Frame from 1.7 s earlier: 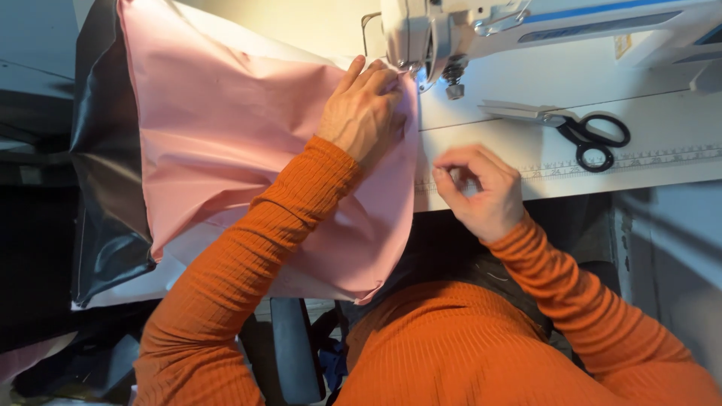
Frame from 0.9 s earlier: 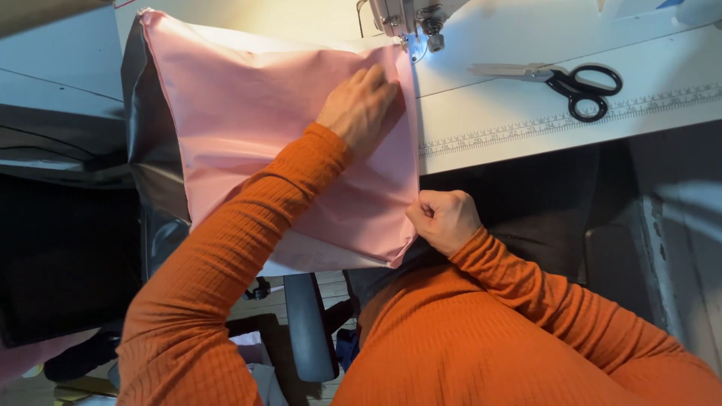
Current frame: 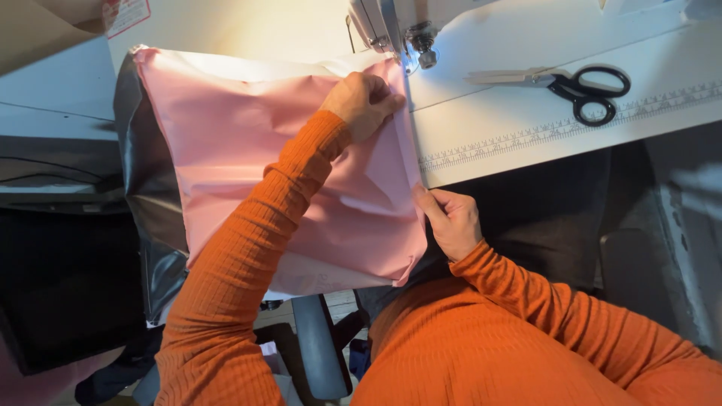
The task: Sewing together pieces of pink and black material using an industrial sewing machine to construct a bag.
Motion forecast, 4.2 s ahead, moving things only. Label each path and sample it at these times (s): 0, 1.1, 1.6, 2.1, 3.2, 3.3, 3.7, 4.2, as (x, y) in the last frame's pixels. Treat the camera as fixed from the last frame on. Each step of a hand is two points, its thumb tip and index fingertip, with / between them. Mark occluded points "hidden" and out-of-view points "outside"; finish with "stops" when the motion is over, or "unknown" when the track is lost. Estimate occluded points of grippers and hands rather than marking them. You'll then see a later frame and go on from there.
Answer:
pink, white and black fabric bag: (259, 152) (321, 182) (320, 179) (309, 184) (319, 200) (314, 198) (317, 190) (276, 152)
left hand: (400, 99)/(386, 110) (394, 136)/(403, 76) unknown
right hand: (418, 188)/(424, 211) (432, 242)/(426, 242) (427, 245)/(426, 262) (422, 264)/(419, 274) (428, 262)/(430, 273) (430, 265)/(433, 277) (430, 264)/(422, 273) (425, 251)/(420, 261)

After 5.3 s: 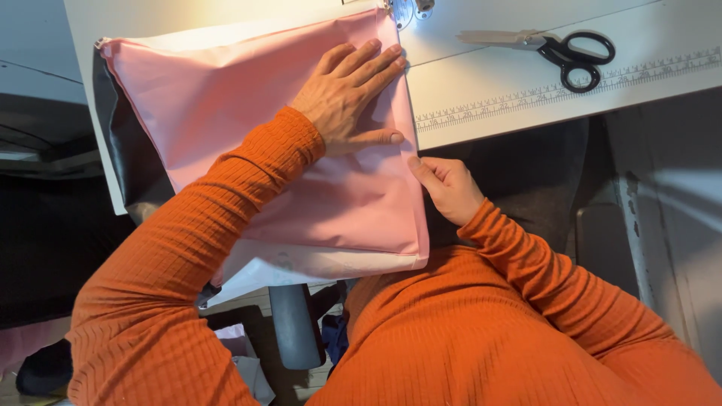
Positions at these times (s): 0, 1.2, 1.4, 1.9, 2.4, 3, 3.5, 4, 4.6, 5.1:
pink, white and black fabric bag: (243, 124) (245, 105) (244, 108) (244, 116) (246, 120) (241, 110) (245, 110) (239, 99) (291, 139) (296, 120)
left hand: (401, 141)/(399, 57) (402, 97)/(397, 33) (404, 96)/(399, 33) (408, 101)/(397, 33) (408, 102)/(390, 33) (409, 100)/(391, 29) (407, 97)/(390, 25) (409, 85)/(389, 17) (404, 58)/outside (404, 39)/outside
right hand: (415, 162)/(410, 184) (408, 177)/(423, 202) (410, 176)/(421, 201) (413, 179)/(422, 202) (416, 180)/(425, 204) (419, 182)/(418, 202) (417, 180)/(430, 204) stops

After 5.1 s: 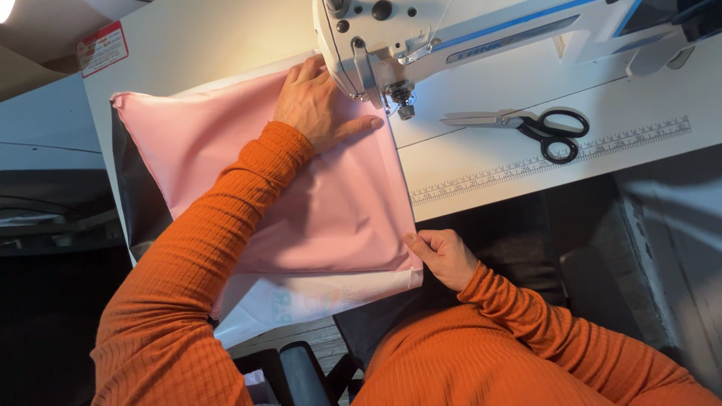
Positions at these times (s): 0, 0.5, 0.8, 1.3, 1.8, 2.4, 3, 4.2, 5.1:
pink, white and black fabric bag: (293, 201) (298, 185) (294, 182) (294, 179) (290, 184) (278, 196) (298, 192) (277, 199) (269, 210)
left hand: (379, 127)/(356, 68) (369, 110)/(358, 64) (366, 105)/(354, 61) (358, 99)/(347, 56) unknown
right hand: (407, 238)/(423, 259) (409, 234)/(416, 255) (408, 237)/(415, 255) (411, 234)/(420, 254) (412, 261)/(408, 266) (405, 256)/(406, 264) (416, 248)/(401, 249) (415, 223)/(414, 233) (427, 247)/(418, 238)

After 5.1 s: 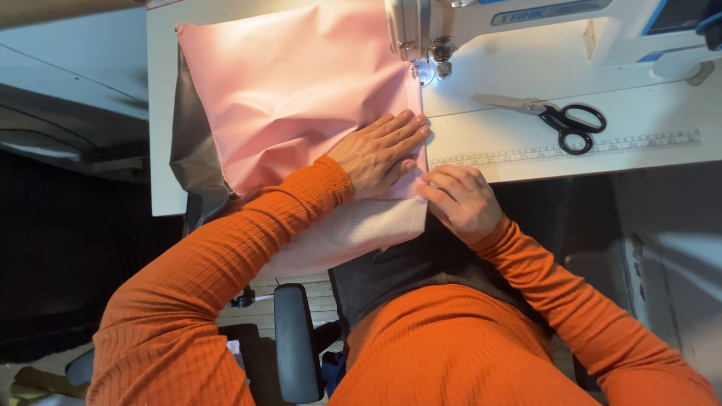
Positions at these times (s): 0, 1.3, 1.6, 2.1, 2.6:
pink, white and black fabric bag: (293, 135) (284, 118) (282, 119) (278, 118) (278, 113)
left hand: (415, 162)/(425, 125) (426, 117)/(407, 60) (421, 125)/(404, 52) (418, 133)/(399, 51) (418, 122)/(401, 40)

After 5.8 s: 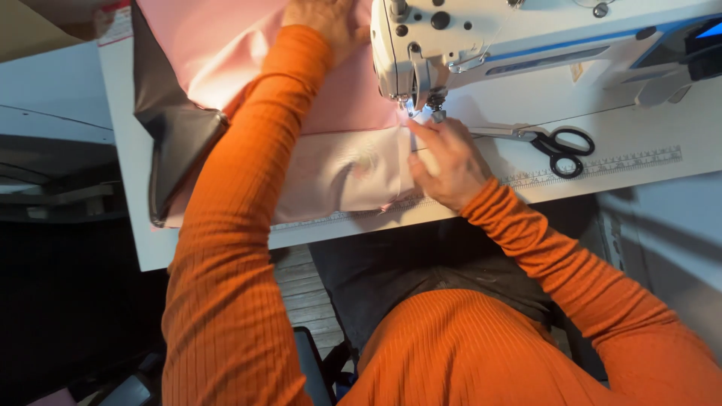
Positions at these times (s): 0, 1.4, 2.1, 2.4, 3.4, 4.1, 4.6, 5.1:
pink, white and black fabric bag: (310, 107) (315, 122) (330, 167) (310, 153) (296, 170) (297, 164) (300, 178) (293, 173)
right hand: (415, 162)/(415, 124) (462, 197)/(439, 186) (442, 199)/(423, 198) (434, 202)/(418, 202) (426, 204)/(419, 216) (433, 207)/(419, 219) (420, 206)/(417, 218) (417, 212)/(416, 223)

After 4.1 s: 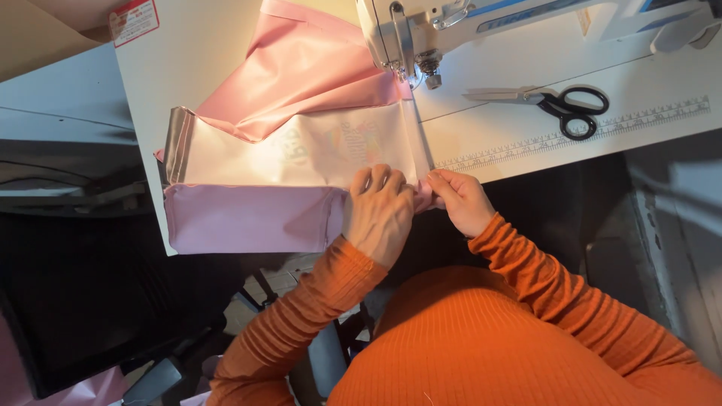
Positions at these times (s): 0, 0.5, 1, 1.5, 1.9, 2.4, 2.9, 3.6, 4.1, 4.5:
pink, white and black fabric bag: (293, 141) (298, 154) (291, 150) (289, 146) (280, 138) (272, 123) (270, 139) (280, 132) (274, 127) (273, 124)
left hand: (410, 201)/(407, 197) (417, 192)/(415, 190) (423, 199)/(413, 147) (431, 198)/(416, 149) (432, 202)/(411, 157) (444, 201)/(417, 191) (406, 148)/(403, 90) (416, 146)/(409, 91) (420, 141)/(400, 89) (425, 136)/(402, 82)
right hand: (432, 177)/(419, 190) (419, 177)/(417, 190) (417, 183)/(417, 195) (426, 192)/(420, 199) (430, 189)/(418, 165) (426, 183)/(414, 164) (433, 184)/(423, 179) (438, 179)/(431, 172) (439, 177)/(437, 169) (438, 174)/(433, 165)

